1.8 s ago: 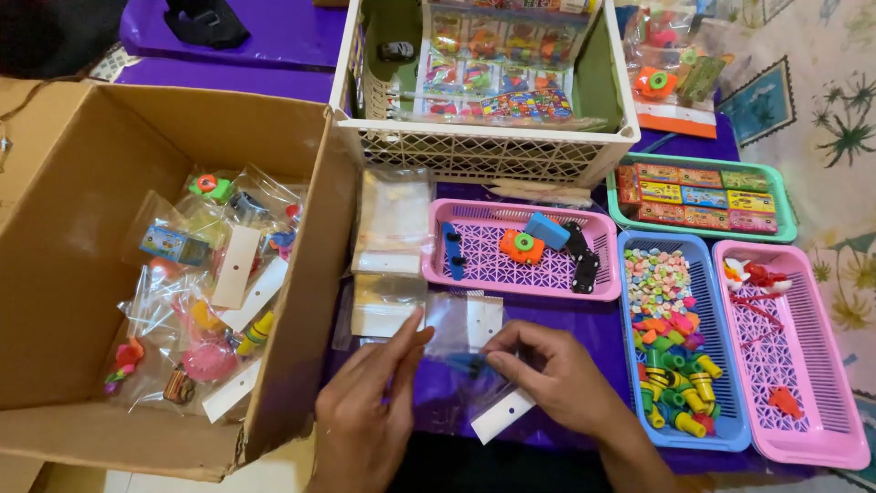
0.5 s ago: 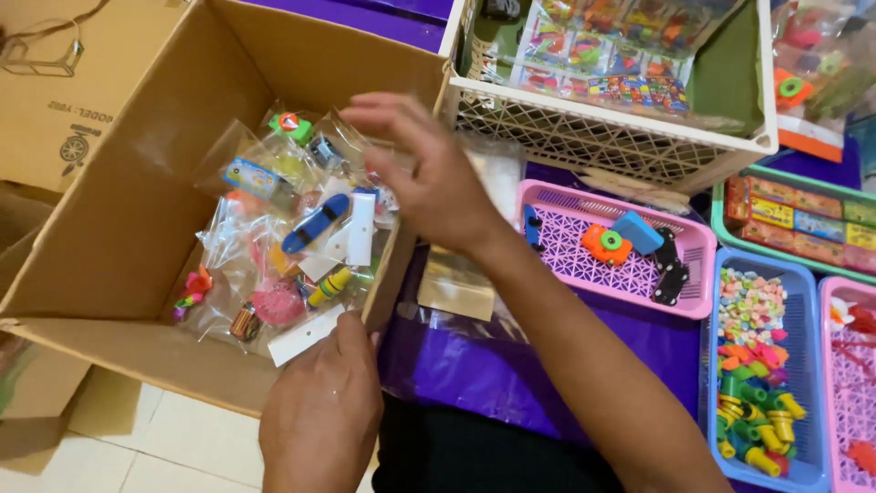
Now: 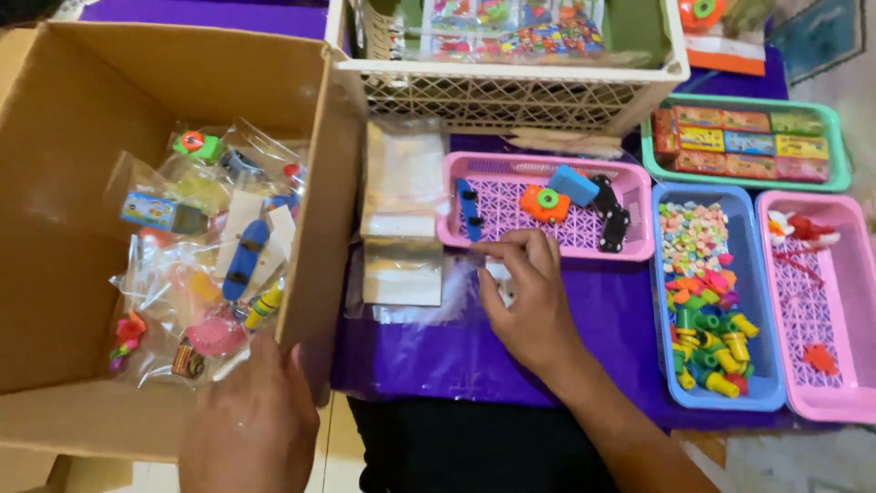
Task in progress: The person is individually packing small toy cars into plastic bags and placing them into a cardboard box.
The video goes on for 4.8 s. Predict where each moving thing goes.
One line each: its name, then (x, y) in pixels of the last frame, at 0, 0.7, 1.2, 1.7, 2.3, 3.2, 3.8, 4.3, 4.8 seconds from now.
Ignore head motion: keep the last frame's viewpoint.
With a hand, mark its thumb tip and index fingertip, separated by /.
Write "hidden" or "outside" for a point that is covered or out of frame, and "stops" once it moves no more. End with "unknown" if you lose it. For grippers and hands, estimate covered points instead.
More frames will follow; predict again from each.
empty clear plastic bag: hidden hidden hidden (407, 229) (403, 230) (411, 210) (491, 217) (541, 301) (545, 303)
left hand: (295, 352)/(273, 340) (447, 335)/(438, 297) (460, 323)/(455, 291) (426, 274)/(404, 224) (429, 271)/(394, 218) (430, 256)/(418, 208) (428, 253)/(410, 208) (524, 339)/(508, 252) (521, 310)/(514, 284)
right hand: (486, 271)/(475, 246) (515, 313)/(509, 289) (524, 298)/(513, 282) (420, 215)/(417, 201) (412, 205)/(417, 202) (420, 200)/(420, 196) (515, 221)/(517, 214) (559, 281)/(557, 273) (592, 291)/(593, 275)

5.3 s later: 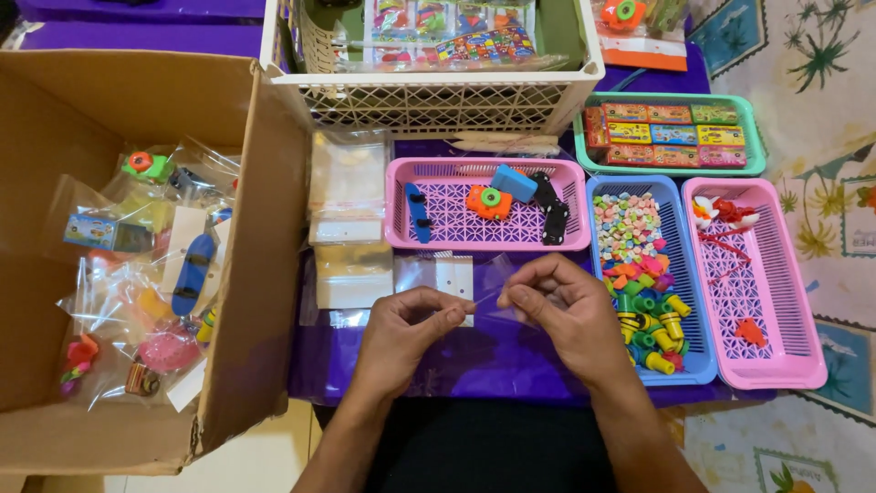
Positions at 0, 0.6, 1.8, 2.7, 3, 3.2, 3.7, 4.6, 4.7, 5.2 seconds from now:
empty clear plastic bag: (485, 294) (480, 287) (457, 312) (453, 324) (454, 321) (449, 319) (457, 321) (448, 330) (457, 336) (460, 340)
left hand: (470, 311)/(466, 301) (464, 309)/(458, 293) (458, 313)/(453, 291) (442, 300)/(407, 243) (442, 295)/(421, 248) (445, 296)/(427, 248) (452, 294)/(445, 255) (439, 294)/(441, 263) (441, 293)/(443, 265) (448, 292)/(449, 273)
right hand: (510, 289)/(506, 281) (504, 297)/(507, 291) (488, 321)/(476, 314) (455, 364)/(427, 342) (448, 366)/(425, 336) (451, 366)/(426, 328) (461, 360)/(443, 311) (445, 378)/(430, 332) (452, 376)/(443, 328) (474, 362)/(441, 334)

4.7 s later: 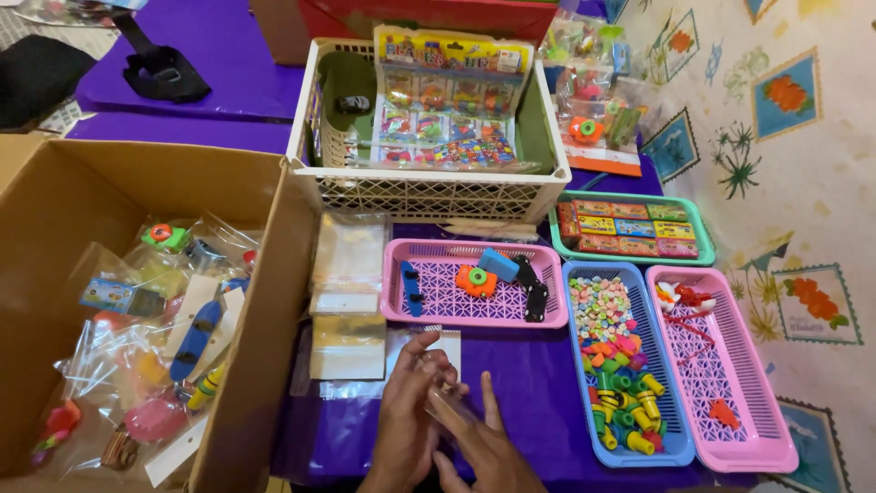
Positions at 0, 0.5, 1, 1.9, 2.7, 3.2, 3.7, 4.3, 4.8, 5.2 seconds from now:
empty clear plastic bag: (449, 404) (451, 411) (443, 388) (455, 346) (460, 352) (466, 351) (452, 377) (453, 378) (463, 370) (463, 370)
left hand: (435, 361)/(437, 335) (441, 361)/(442, 343) (425, 353)/(424, 331) (432, 317)/(435, 301) (437, 332)/(436, 313) (441, 341)/(430, 312) (450, 438)/(460, 346) (460, 420)/(458, 351) (463, 427)/(458, 345) (456, 439)/(451, 342)
right hand: (442, 447)/(436, 396) (464, 432)/(434, 402) (464, 433)/(452, 388) (462, 409)/(444, 362) (473, 406)/(470, 353) (479, 399)/(463, 381) (469, 425)/(445, 402) (492, 428)/(473, 389) (546, 305)/(537, 281) (538, 311)/(534, 283)

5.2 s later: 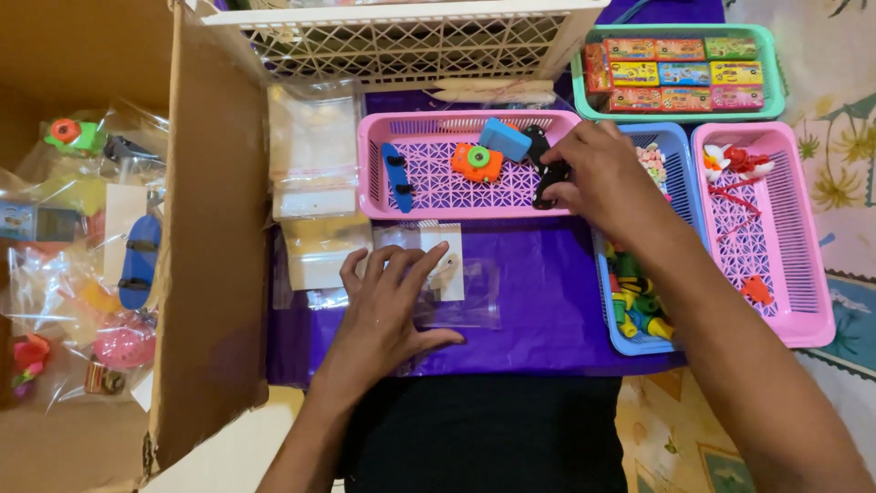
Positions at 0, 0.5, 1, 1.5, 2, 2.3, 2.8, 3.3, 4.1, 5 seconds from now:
red toy car with black underside: (552, 185) (552, 219) (514, 297) (512, 308) (534, 327) (524, 325) (539, 326) (507, 314) (514, 311) (516, 337)
left hand: (458, 346)/(445, 245) (452, 294)/(425, 248) (498, 303)/(492, 277) (495, 323)/(487, 277) (496, 321)/(484, 283) (496, 322)/(482, 282) (505, 328)/(499, 296) (482, 301)/(478, 268) (487, 313)/(486, 295) (502, 345)/(501, 317)
right hand: (550, 196)/(546, 162) (557, 227)/(567, 207) (516, 315)/(526, 283) (508, 329)/(531, 299) (547, 350)/(534, 309) (541, 337)/(536, 309) (510, 359)/(543, 313) (507, 331)/(517, 309) (537, 335)/(533, 305) (531, 378)/(512, 297)

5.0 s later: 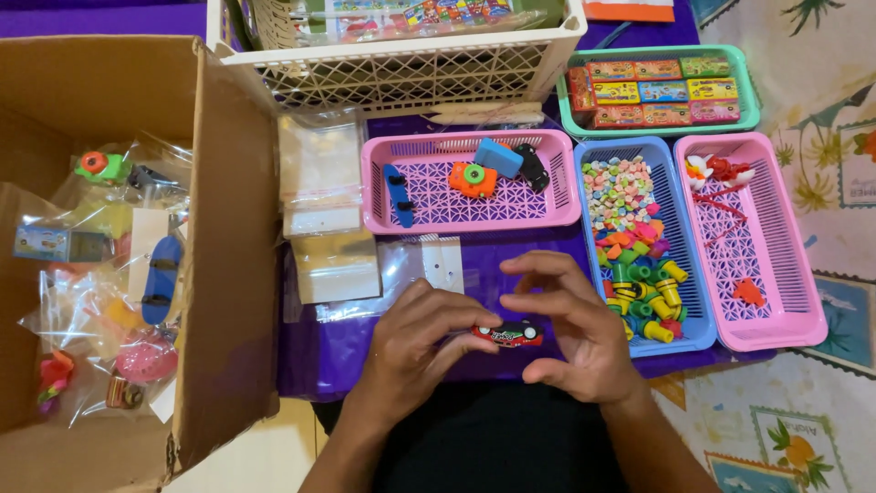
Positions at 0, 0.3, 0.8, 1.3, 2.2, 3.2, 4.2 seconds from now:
red toy car with black underside: (508, 334) (506, 336) (503, 328) (503, 322) (506, 319) (492, 326) (492, 317)
left hand: (500, 348)/(497, 321) (497, 346)/(498, 324) (494, 344)/(492, 320) (491, 343)/(437, 306) (492, 338)/(445, 268) (481, 326)/(489, 305) (485, 330)/(478, 300)
right hand: (526, 376)/(506, 302) (512, 359)/(510, 325) (511, 355)/(524, 303) (510, 342)/(530, 312) (518, 337)/(533, 310) (490, 336)/(497, 310) (513, 327)/(498, 285)

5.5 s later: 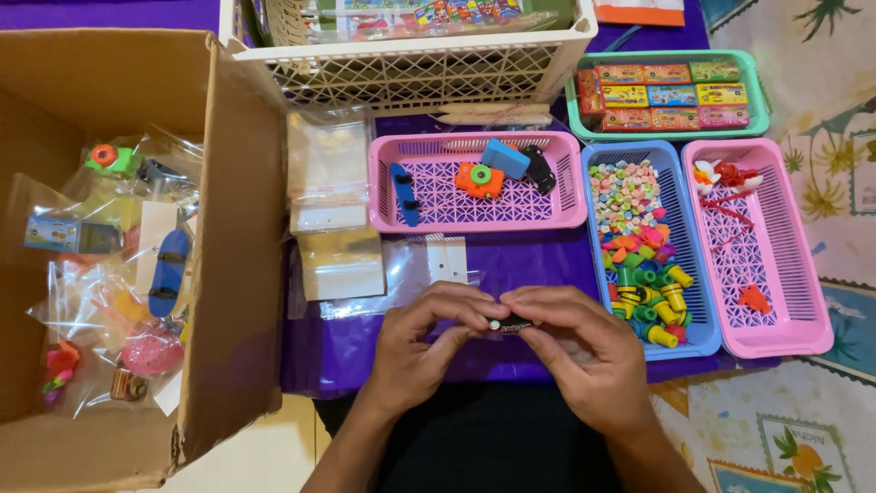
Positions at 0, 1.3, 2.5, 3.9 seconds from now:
red toy car with black underside: (509, 325) (504, 336) (508, 334) (515, 289)
left hand: (484, 324)/(484, 327) (490, 316)/(505, 316) (521, 362)/(512, 314) (476, 307)/(444, 235)
right hand: (520, 333)/(514, 311) (527, 316)/(510, 307) (521, 320)/(525, 323) (530, 305)/(541, 268)

